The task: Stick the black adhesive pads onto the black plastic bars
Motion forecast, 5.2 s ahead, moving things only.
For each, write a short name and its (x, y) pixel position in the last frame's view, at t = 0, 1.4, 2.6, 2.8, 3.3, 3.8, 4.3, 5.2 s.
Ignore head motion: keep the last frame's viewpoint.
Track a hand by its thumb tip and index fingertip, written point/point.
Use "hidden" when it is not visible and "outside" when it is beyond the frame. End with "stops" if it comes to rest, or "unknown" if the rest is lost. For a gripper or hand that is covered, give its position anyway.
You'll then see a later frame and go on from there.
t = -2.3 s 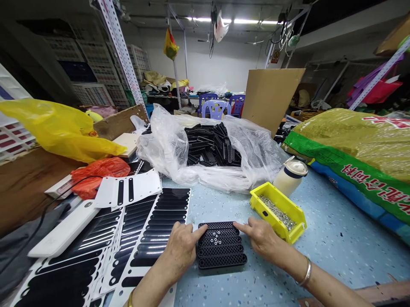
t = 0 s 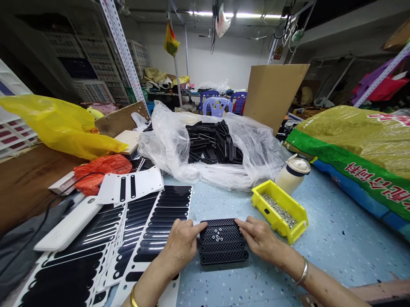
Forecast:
left hand: (190, 231)/(207, 223) (199, 221)/(204, 215) (201, 220)/(208, 223) (198, 219)/(206, 219) (204, 242)/(217, 241) (207, 238)/(214, 235) (204, 237)/(213, 236) (195, 246)/(215, 229)
right hand: (243, 228)/(234, 223) (239, 223)/(231, 225) (233, 220)/(237, 222) (237, 216)/(236, 219) (230, 235)/(217, 235) (244, 226)/(235, 226) (249, 235)/(234, 227) (252, 235)/(235, 227)

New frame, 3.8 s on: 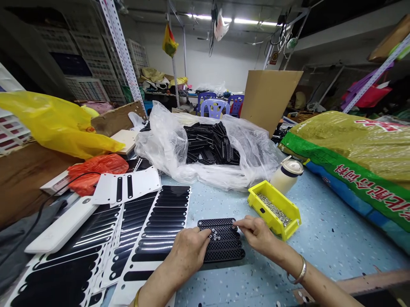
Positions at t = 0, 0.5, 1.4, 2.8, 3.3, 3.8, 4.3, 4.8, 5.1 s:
left hand: (205, 237)/(212, 235) (202, 236)/(210, 235) (194, 245)/(212, 228) (180, 247)/(203, 231) (176, 248)/(199, 230) (181, 248)/(200, 228) (196, 230)/(202, 232) (200, 230)/(199, 229) (203, 226)/(197, 230)
right hand: (241, 225)/(232, 225) (246, 233)/(231, 226) (249, 234)/(232, 226) (249, 239)/(232, 229) (249, 240)/(232, 229) unknown

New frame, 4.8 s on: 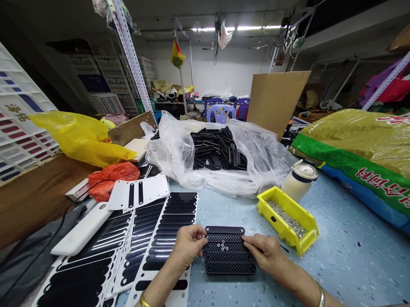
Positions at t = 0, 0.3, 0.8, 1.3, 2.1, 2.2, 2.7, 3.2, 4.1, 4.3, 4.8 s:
right hand: (247, 243)/(239, 240) (246, 241)/(238, 241) (247, 240)/(238, 239) (246, 235)/(243, 236) (242, 233)/(244, 242) (243, 235)/(243, 241) (243, 237)/(244, 240) (241, 238)/(247, 243) stops

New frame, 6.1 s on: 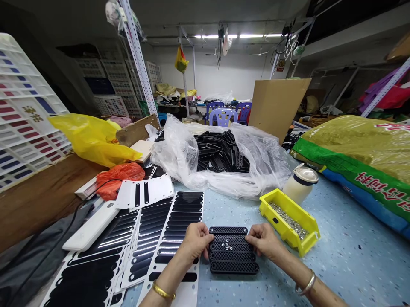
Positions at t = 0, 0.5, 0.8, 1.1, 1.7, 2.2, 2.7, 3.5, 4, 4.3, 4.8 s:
left hand: (218, 235)/(210, 237) (216, 236)/(209, 238) (214, 236)/(208, 239) (216, 236)/(208, 238) (217, 238)/(210, 238) (216, 238)/(210, 236) (216, 233)/(210, 237) (210, 237)/(216, 243) (206, 239)/(209, 237) stops
right hand: (244, 237)/(250, 242) (245, 237)/(250, 242) (244, 238)/(250, 242) (243, 238)/(250, 242) (245, 239)/(251, 242) (244, 238)/(251, 243) (245, 238)/(250, 243) (245, 238)/(250, 244) (262, 232)/(263, 239) (271, 243)/(269, 246) (280, 245)/(274, 245)

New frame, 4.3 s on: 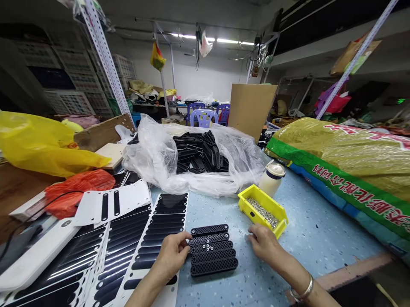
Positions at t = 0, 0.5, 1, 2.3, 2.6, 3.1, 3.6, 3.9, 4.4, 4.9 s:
black perforated plastic bar: (209, 239) (208, 239) (209, 239) (196, 244) (196, 244) (194, 244) (194, 244) (195, 244) (211, 240) (211, 240)
thin black pick tool: hidden (251, 232) (254, 247) hidden hidden hidden hidden hidden (237, 230) (244, 238)
left hand: (189, 247)/(194, 242) (189, 246)/(194, 242) (191, 246)/(194, 239) (189, 247)/(190, 242) (190, 247)/(196, 243) (190, 247)/(196, 243) (190, 248)/(197, 244) (190, 247)/(196, 250) stops
right hand: (250, 238)/(248, 241) (257, 238)/(253, 239) (265, 254)/(258, 255) (208, 243)/(207, 255) (206, 242)/(204, 252) (203, 243)/(202, 253) (202, 242)/(200, 254) (204, 241)/(200, 252) (240, 231)/(241, 240) (249, 238)/(251, 248)

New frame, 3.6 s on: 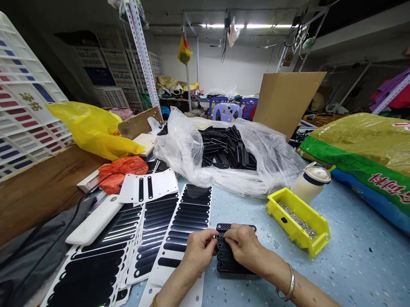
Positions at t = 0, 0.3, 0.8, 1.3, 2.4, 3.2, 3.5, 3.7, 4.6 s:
black perforated plastic bar: (221, 237) (222, 237) (238, 237) stops
thin black pick tool: hidden hidden (267, 232) (273, 242) hidden hidden hidden hidden hidden
left hand: (217, 240)/(223, 237) (217, 239)/(223, 243) (219, 235)/(224, 243) (220, 234)/(224, 241) stops
right hand: (228, 236)/(226, 247) (230, 236)/(226, 245) (271, 234)/(271, 243) (279, 242)/(280, 254) (258, 236)/(253, 240) stops

